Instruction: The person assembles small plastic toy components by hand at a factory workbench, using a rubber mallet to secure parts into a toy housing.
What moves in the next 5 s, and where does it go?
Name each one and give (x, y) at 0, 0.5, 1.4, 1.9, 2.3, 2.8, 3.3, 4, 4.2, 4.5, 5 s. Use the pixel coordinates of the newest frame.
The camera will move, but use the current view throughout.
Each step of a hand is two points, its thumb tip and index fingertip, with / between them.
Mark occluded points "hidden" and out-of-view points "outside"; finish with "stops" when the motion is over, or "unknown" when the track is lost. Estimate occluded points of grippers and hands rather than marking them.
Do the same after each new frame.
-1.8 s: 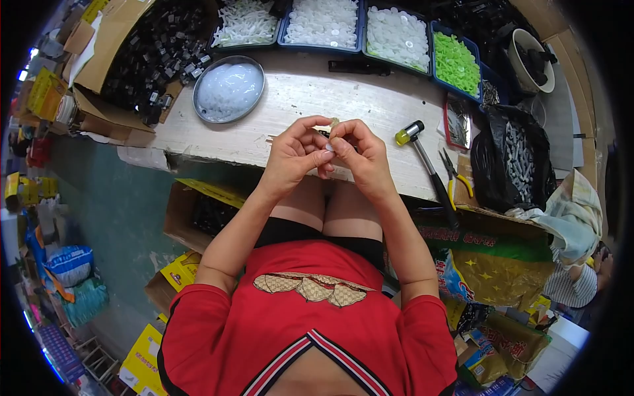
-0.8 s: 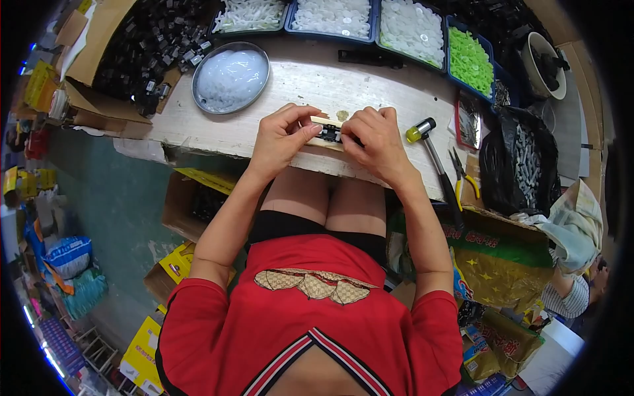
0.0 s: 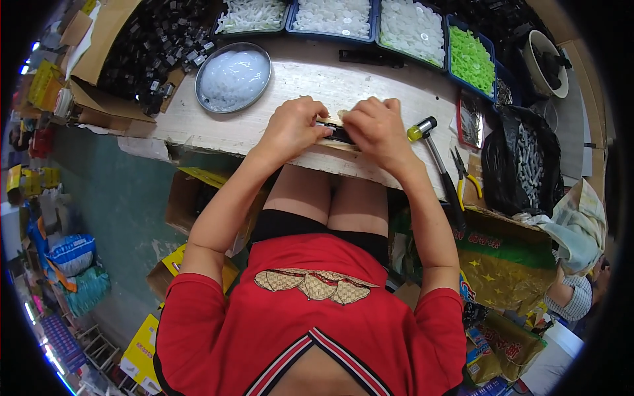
rubber mallet with yellow tip: (439, 164) (443, 178) (452, 172) stops
small white plastic gear: hidden hidden (401, 79) (356, 154) (349, 150) (343, 132) (330, 132) hidden hidden hidden hidden
left hand: (324, 130)/(325, 115) (383, 54)/(378, 45) (400, 77)/(399, 72) (352, 157)/(353, 153) (341, 151)/(345, 147) (334, 134)/(338, 127) (328, 143)/(334, 125) (423, 90)/(421, 80) (463, 67)/(462, 57) (459, 67)/(457, 60) (475, 54)/(471, 52)
right hand: (350, 126)/(349, 123) (412, 138)/(413, 135) (428, 138)/(428, 127) (369, 141)/(365, 140) (353, 141)/(348, 138) (355, 140)/(355, 137) (347, 142)/(345, 135) (436, 138)/(435, 134) (454, 144)/(454, 139) (466, 138)/(465, 134) (460, 115)/(458, 112)

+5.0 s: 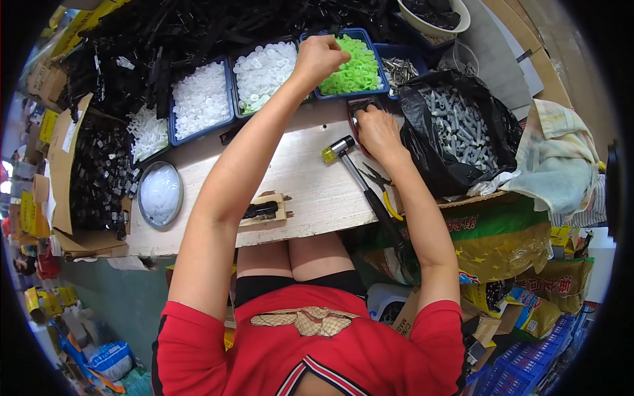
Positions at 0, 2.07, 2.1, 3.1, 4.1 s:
small green plastic gear: hidden (262, 233) (261, 234) (259, 238) (244, 229)
thin metal axle pin: hidden (259, 214) (258, 214) (255, 224) (246, 230)
left hand: (342, 56)/(339, 57) (253, 236)/(268, 224) (253, 236)/(268, 224) (255, 241)/(265, 229) (241, 231)/(246, 222)
right hand: (365, 123)/(363, 121) (266, 216)/(259, 207) (264, 218)/(258, 209) (261, 221)/(256, 219) (255, 232)/(247, 228)

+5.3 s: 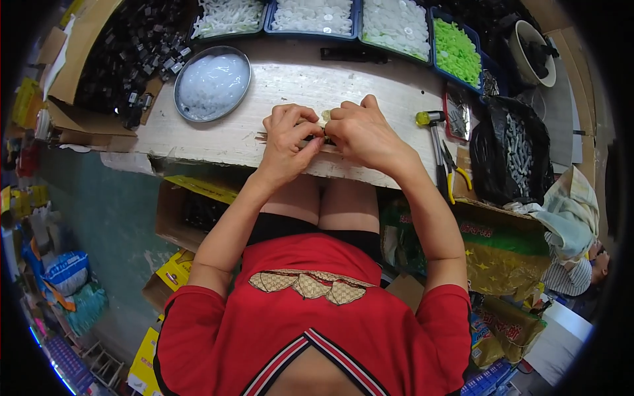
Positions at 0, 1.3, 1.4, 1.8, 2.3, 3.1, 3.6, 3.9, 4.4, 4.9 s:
white plastic lever piece: hidden hidden hidden (203, 5) (179, 99) (211, 103) (318, 134) (321, 139) (321, 152) (332, 134)
gray plastic plunger piece: hidden hidden hidden hidden hidden (437, 131) (343, 138) (340, 141) (337, 151) (359, 141)
left hand: (319, 142)/(319, 136) (220, 23)/(217, 16) (223, 20)/(221, 13) outside (179, 96)/(175, 90) (217, 101)/(218, 92) (303, 131)/(307, 121) (309, 138)/(313, 127) (314, 136)/(323, 135) (322, 139)/(323, 125)
right hand: (337, 141)/(338, 139) (506, 160)/(509, 157) (505, 156)/(509, 157) (512, 157)/(514, 159) (515, 154)/(515, 152) (438, 141)/(440, 128) (350, 147)/(349, 132) (350, 150)/(346, 136) (356, 159)/(347, 146) (372, 148)/(370, 138)

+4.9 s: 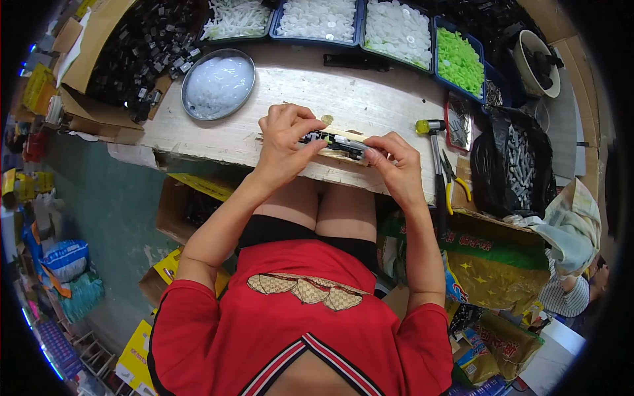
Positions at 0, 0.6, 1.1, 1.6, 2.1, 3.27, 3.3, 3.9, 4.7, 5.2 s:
black plastic housing cover: hidden hidden hidden hidden hidden hidden hidden hidden (464, 8) (448, 42)
left hand: (320, 144)/(322, 129) (324, 147)/(326, 132) (322, 148)/(323, 140) (321, 146)/(320, 143) (318, 153)/(318, 148) (316, 153)/(321, 148) (314, 153)/(320, 147) (308, 160)/(313, 154) (311, 150)/(317, 144) (313, 153)/(316, 148)
right hand: (369, 154)/(368, 144) (359, 151)/(358, 143) (358, 152)/(357, 143) (358, 149)/(364, 139) (444, 29)/(442, 28) (437, 46)/(446, 30) (437, 49)/(444, 33) (488, 20)/(487, 5) (469, 20)/(465, 9) (445, 53)/(448, 44)

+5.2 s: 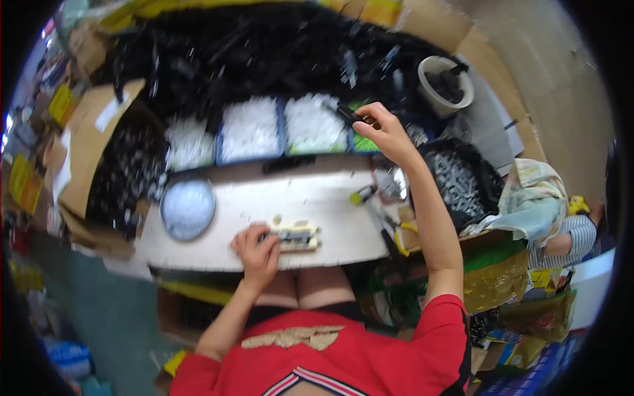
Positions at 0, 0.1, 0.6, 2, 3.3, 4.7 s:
rubber mallet with yellow tip: (383, 228) (383, 228) (383, 228) (356, 229) (315, 244) (371, 224)
black plastic housing cover: (355, 116) (342, 157) (270, 231) (285, 229) (280, 229) (287, 231)
left hand: (276, 244)/(276, 239) (278, 238)/(275, 227) (262, 243)/(249, 220) (257, 237)/(281, 228) (259, 234)/(273, 201) (272, 235)/(279, 224)
right hand: (354, 128)/(356, 117) (341, 166)/(340, 149) (284, 237)/(275, 223) (353, 228)/(351, 218) (304, 240)/(308, 237) (354, 212)/(359, 213)

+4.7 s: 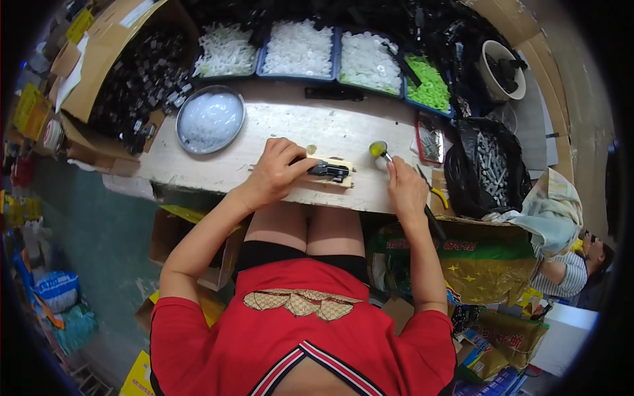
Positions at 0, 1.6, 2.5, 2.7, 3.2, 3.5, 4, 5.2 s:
black plastic toy housing: (319, 170) (332, 103) stops
black plastic housing cover: (319, 167) (332, 100) stops
black plastic toy housing: hidden (399, 143) (325, 163) (322, 165) (301, 166) (305, 166) (310, 167) (312, 169)
small electric motor: hidden hidden (148, 144) (148, 152) (276, 163) (281, 163) (289, 162) (286, 165)
left hand: (300, 170)/(312, 159) (174, 113)/(183, 93) (165, 151)/(162, 141) (146, 150)/(150, 142) (280, 155)/(281, 154) (289, 160)/(287, 155) (289, 159)/(282, 153) (301, 76)/(302, 71)
right hand: (389, 165)/(394, 167) (420, 146)/(417, 136) (307, 182)/(306, 153) (295, 187)/(297, 151) (314, 168)/(313, 157) (318, 169)/(317, 161) (331, 160)/(330, 155) (436, 146)/(434, 140)

